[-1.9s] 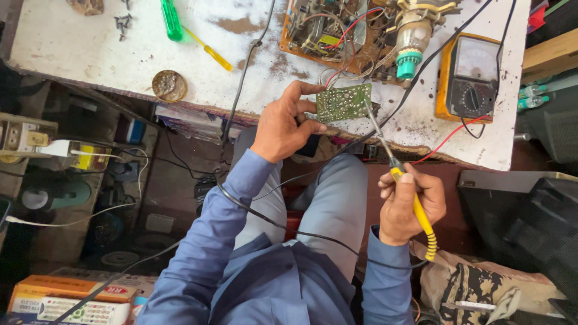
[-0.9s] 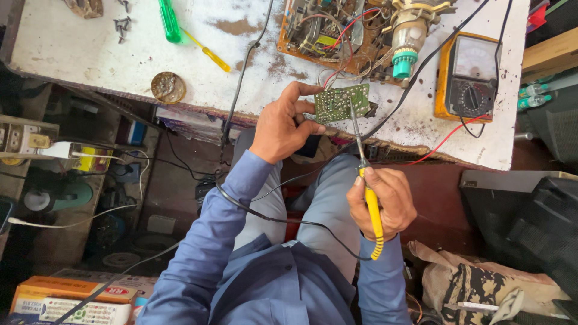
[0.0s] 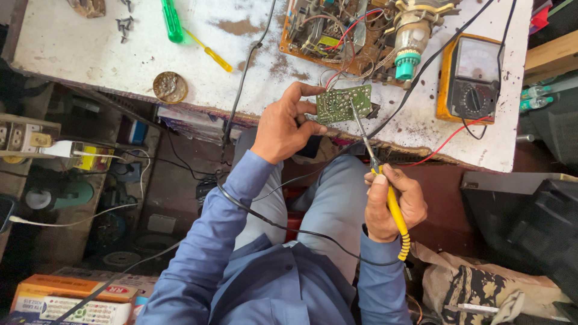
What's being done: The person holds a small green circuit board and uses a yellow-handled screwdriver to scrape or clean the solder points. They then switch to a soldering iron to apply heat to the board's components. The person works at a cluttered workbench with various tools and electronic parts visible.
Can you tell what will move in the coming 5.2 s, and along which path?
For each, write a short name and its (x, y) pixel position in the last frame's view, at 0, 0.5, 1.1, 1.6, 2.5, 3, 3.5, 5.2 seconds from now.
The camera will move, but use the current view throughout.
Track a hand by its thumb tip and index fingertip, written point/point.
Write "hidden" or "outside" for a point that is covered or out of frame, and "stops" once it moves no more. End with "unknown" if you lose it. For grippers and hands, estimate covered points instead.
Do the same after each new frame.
small green circuit board: (344, 103) (344, 104) (345, 104) (345, 105) (344, 103) (352, 106) (327, 108) (340, 108)
yellow-handled soldering iron: (379, 173) (373, 173) (366, 174) (421, 183) (441, 192) (389, 182) (215, 128) (375, 176)
left hand: (321, 130)/(320, 92) (322, 131)/(319, 92) (323, 131)/(319, 92) (323, 129)/(320, 96) (322, 127)/(319, 92) (334, 129)/(329, 90) (257, 112)/(302, 98) (316, 132)/(315, 97)
right hand: (383, 176)/(387, 168) (374, 176)/(381, 169) (363, 177)/(371, 169) (435, 188)/(425, 186) (453, 194)/(443, 193) (400, 182)/(394, 171) (202, 126)/(200, 112) (380, 181)/(383, 169)

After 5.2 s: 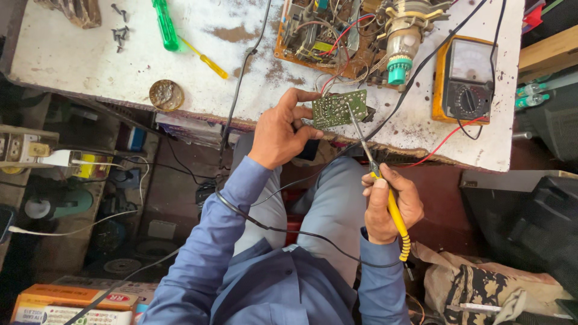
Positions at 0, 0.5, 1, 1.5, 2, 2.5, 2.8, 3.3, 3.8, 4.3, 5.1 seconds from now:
yellow-handled soldering iron: (377, 175) (379, 174) (386, 172) (450, 192) (440, 182) (443, 183) (396, 182) (359, 175) (357, 175) (348, 177) (335, 180)
right hand: (382, 180)/(384, 168) (387, 177)/(387, 168) (400, 175)/(394, 171) (464, 193)/(454, 194) (450, 180)/(443, 179) (455, 181)/(449, 181) (412, 185)/(407, 185) (370, 176)/(368, 168) (367, 176)/(366, 170) (351, 177)/(354, 170) (335, 182)/(336, 173)

